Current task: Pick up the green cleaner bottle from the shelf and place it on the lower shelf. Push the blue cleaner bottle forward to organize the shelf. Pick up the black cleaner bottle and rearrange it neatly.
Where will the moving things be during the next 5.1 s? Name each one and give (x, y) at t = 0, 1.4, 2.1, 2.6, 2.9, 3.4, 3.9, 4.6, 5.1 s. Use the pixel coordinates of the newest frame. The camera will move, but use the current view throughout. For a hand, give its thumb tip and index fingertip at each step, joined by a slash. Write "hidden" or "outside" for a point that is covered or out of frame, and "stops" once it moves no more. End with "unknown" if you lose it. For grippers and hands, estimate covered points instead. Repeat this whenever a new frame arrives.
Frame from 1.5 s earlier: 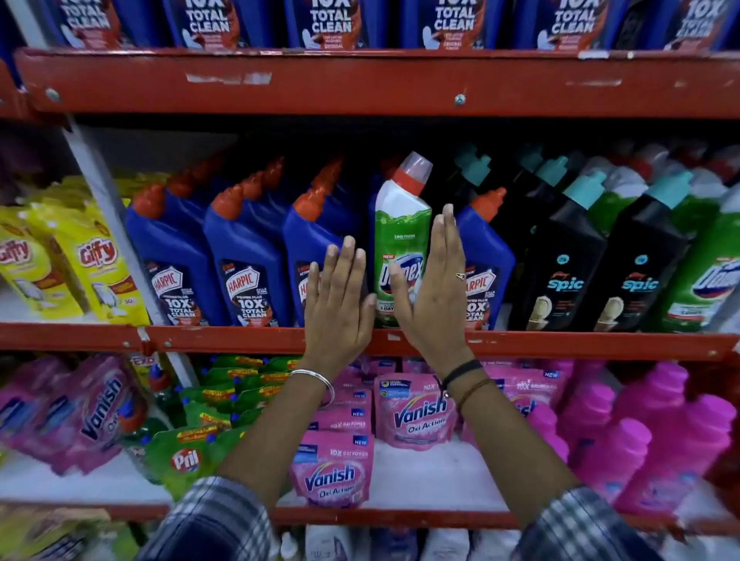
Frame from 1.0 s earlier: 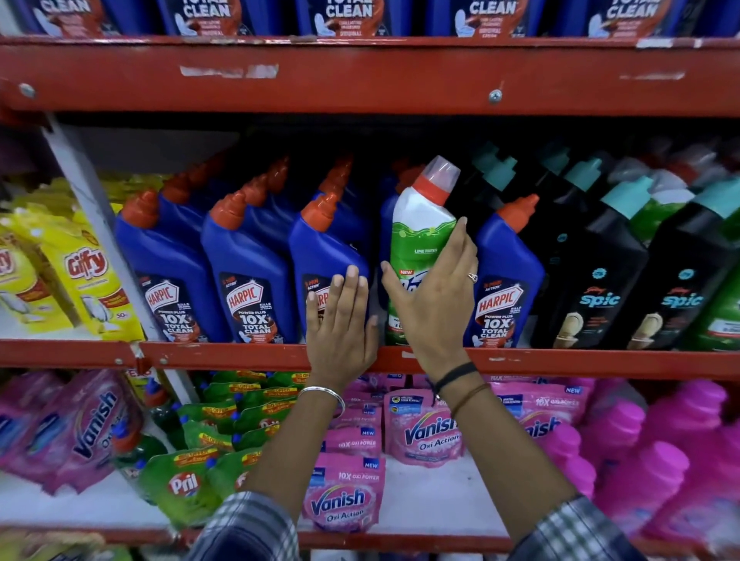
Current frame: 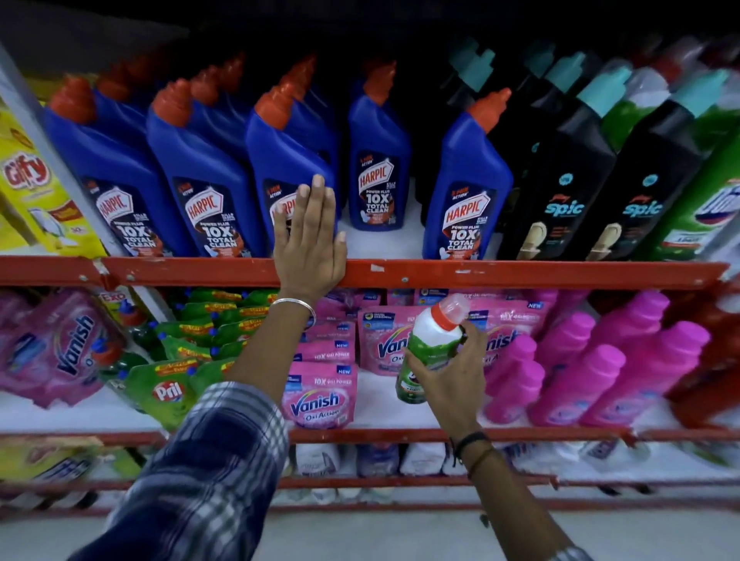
green Domex cleaner bottle: (430, 347) (414, 376) stops
blue Harpic cleaner bottle: (467, 187) (469, 185) (389, 184) stops
black Spic cleaner bottle: (647, 179) (647, 179) (647, 179) (647, 179) (647, 179) (647, 179) (653, 179) (682, 198) (504, 161)
right hand: (403, 351)/(454, 320) (419, 225)/(501, 207) (354, 223)/(426, 196) (346, 221)/(419, 207) (418, 248)/(459, 226) (600, 213)/(674, 201) (592, 214)/(690, 186) (601, 210)/(719, 203) (452, 181)/(539, 157)

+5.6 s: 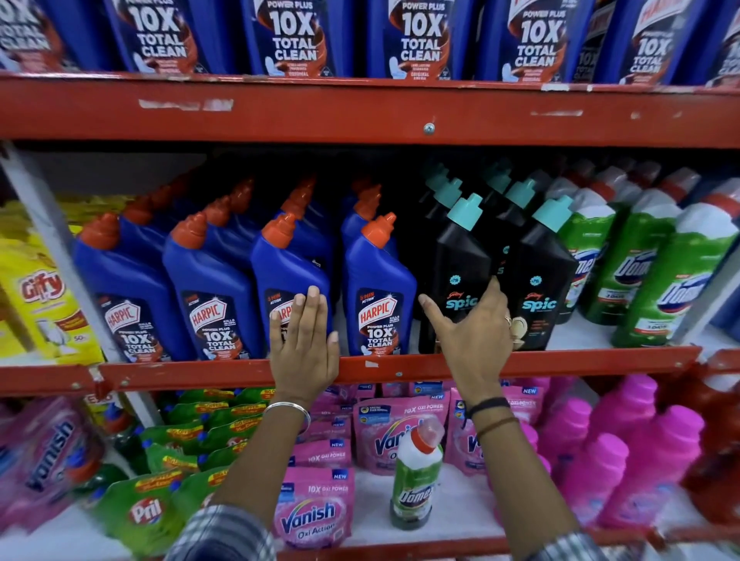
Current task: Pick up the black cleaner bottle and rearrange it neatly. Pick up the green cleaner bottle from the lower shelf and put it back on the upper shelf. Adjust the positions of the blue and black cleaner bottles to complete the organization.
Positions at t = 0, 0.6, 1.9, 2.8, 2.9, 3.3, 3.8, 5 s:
green Domex cleaner bottle: (417, 474) (417, 474) (572, 346) (634, 267) (630, 268) (621, 269) (642, 276) (642, 276)
left hand: (330, 327)/(316, 291) (329, 327)/(316, 293) (330, 327)/(314, 294) (329, 326)/(314, 292) (329, 327)/(314, 292) (329, 327)/(314, 292) (358, 262)/(344, 238) (389, 239)/(374, 206)
right hand: (424, 293)/(497, 276) (407, 449)/(461, 423) (525, 368)/(574, 349) (590, 280)/(654, 264) (589, 281)/(651, 265) (582, 277)/(640, 262) (518, 224)/(537, 206) (481, 211)/(511, 195)

